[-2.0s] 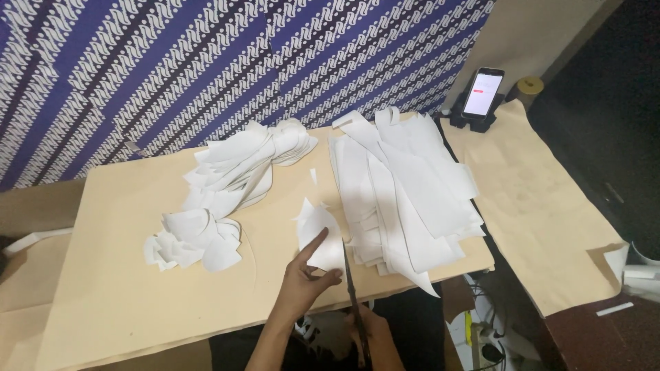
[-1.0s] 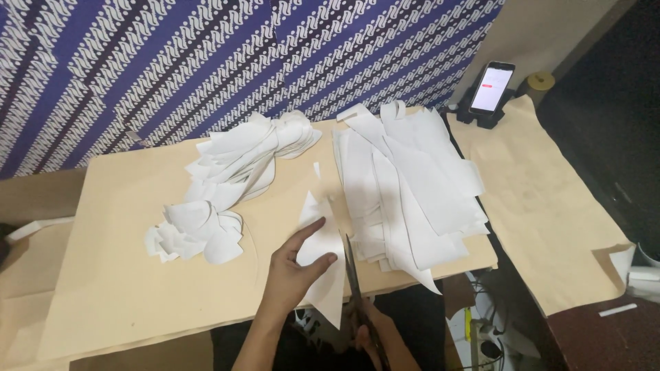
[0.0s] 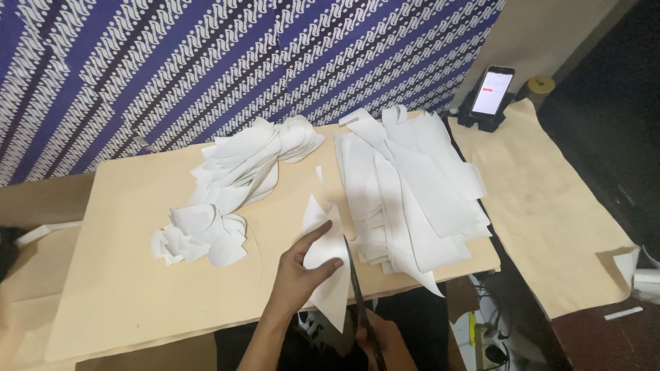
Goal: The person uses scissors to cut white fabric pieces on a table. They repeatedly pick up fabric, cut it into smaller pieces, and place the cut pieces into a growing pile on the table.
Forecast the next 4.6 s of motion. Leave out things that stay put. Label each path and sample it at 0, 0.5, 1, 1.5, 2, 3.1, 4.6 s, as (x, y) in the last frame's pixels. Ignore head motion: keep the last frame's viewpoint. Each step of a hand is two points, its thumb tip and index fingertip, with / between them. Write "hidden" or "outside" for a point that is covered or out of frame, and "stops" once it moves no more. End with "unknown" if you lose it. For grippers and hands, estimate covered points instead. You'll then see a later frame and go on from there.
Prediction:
large black scissors: (360, 301) (362, 296) (361, 293) (364, 288) (373, 273) (360, 312) (353, 307)
pointed white fabric piece: (327, 265) (338, 277) (335, 280) (342, 280) (327, 277) (307, 233) (316, 240)
left hand: (340, 261)/(331, 225) (351, 270)/(343, 233) (349, 273)/(342, 235) (355, 275)/(349, 237) (340, 277)/(337, 244) (327, 247)/(319, 226) (340, 264)/(333, 242)
right hand: (346, 316)/(352, 325) (359, 336)/(373, 346) (347, 320)/(357, 324) (373, 346)/(376, 350) (362, 282)/(360, 297) (358, 328)/(353, 335) (346, 316)/(352, 320)

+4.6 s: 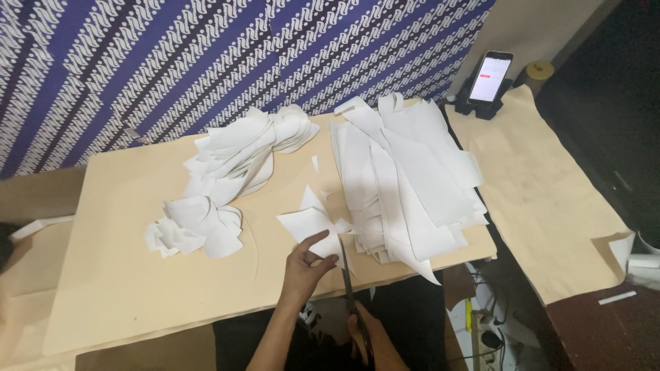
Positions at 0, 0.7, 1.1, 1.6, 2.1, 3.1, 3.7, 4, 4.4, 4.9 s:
pointed white fabric piece: (312, 232) (312, 232) (320, 239) (320, 237) (317, 236) (324, 246) (323, 246) (324, 252) stops
left hand: (336, 256)/(329, 233) (338, 256)/(330, 233) (344, 265)/(336, 240) (345, 266)/(337, 239) (335, 248)/(326, 226) (337, 252)/(329, 233) (332, 248)/(327, 233) (334, 248)/(326, 228) (337, 256)/(331, 235) (335, 250)/(331, 227)
right hand: (344, 307)/(349, 310) (345, 322)/(353, 327) (352, 331)/(359, 345) (350, 335)/(363, 343) (348, 318)/(356, 332) (355, 349)/(360, 355) (350, 315)/(358, 338) (351, 323)/(362, 337) (351, 336)/(362, 344) (352, 320)/(364, 340)

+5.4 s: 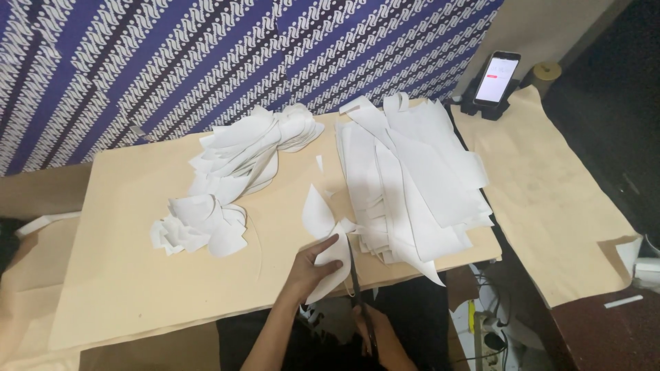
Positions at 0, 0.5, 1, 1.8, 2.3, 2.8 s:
pointed white fabric piece: (330, 263) (329, 263) (330, 270) (327, 270) (317, 239) (320, 216)
left hand: (341, 261)/(337, 235) (340, 262)/(336, 236) (342, 269)/(340, 242) (338, 267)/(334, 240) (313, 240)/(298, 223) (311, 217)/(331, 199)
right hand: (353, 324)/(363, 337) (354, 316)/(366, 339) (351, 317)/(358, 317) (353, 292)/(345, 308) (364, 300)/(360, 316) (366, 306)/(361, 320)

